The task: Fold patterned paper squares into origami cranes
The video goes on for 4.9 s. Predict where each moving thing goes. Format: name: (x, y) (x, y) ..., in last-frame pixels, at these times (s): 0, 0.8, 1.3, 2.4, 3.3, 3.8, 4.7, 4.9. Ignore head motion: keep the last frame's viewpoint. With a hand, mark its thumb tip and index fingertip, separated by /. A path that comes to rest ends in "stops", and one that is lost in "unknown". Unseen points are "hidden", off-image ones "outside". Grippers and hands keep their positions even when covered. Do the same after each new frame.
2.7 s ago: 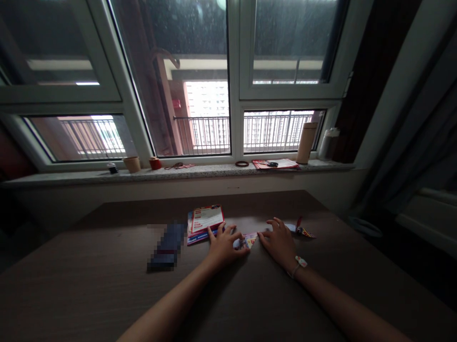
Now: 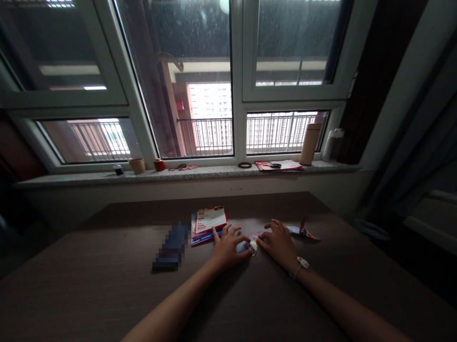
right hand: (259, 238)/(260, 238) (257, 248)/(261, 238) (255, 252)/(260, 238) (263, 236)/(261, 235) (264, 234)/(262, 233) (261, 238)/(263, 238) (255, 255)/(262, 237) (255, 256)/(262, 236)

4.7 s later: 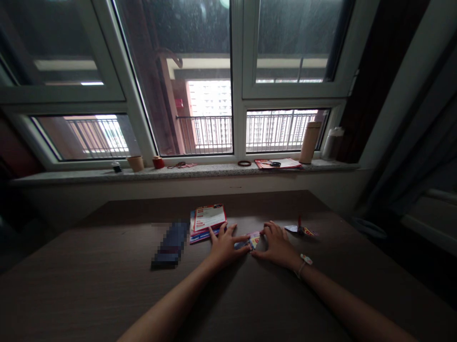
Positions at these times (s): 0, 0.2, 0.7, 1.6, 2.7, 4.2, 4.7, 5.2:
right hand: (253, 253)/(261, 235) (254, 254)/(261, 235) (255, 252)/(253, 243) (259, 235)/(256, 231) (264, 234)/(261, 234) (253, 250)/(261, 235) (259, 238)/(257, 235) (261, 235)/(259, 230)

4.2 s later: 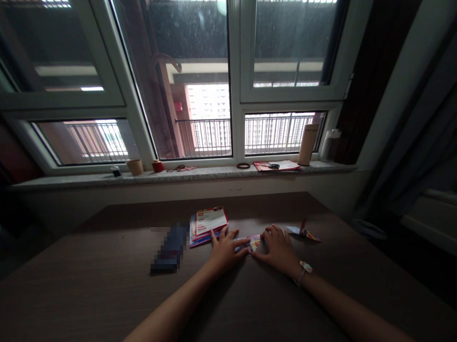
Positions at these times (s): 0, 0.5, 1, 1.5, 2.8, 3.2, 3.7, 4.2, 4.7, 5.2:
left hand: (248, 251)/(250, 240) (248, 249)/(249, 239) (247, 249)/(249, 239) (247, 248)/(248, 238) (248, 252)/(249, 244) (243, 241)/(248, 230) (246, 249)/(253, 241) (254, 259)/(257, 244) (253, 256)/(255, 244) (250, 254)/(252, 241)
right hand: (253, 253)/(261, 238) (259, 241)/(257, 238) (261, 238)/(259, 233) (262, 238)/(260, 232) (259, 245)/(253, 241) (263, 239)/(257, 237) (264, 239)/(258, 231) (260, 243)/(254, 236) stops

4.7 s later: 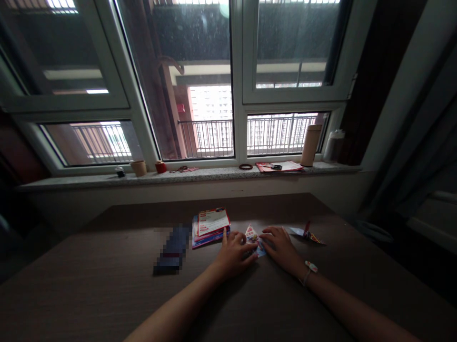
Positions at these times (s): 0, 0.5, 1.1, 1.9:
left hand: (256, 258)/(258, 245) (253, 255)/(255, 242) (252, 252)/(255, 243) (252, 249)/(255, 245)
right hand: (264, 243)/(258, 239) (263, 245)/(258, 242) (258, 252)/(253, 244) (267, 243)/(260, 242)

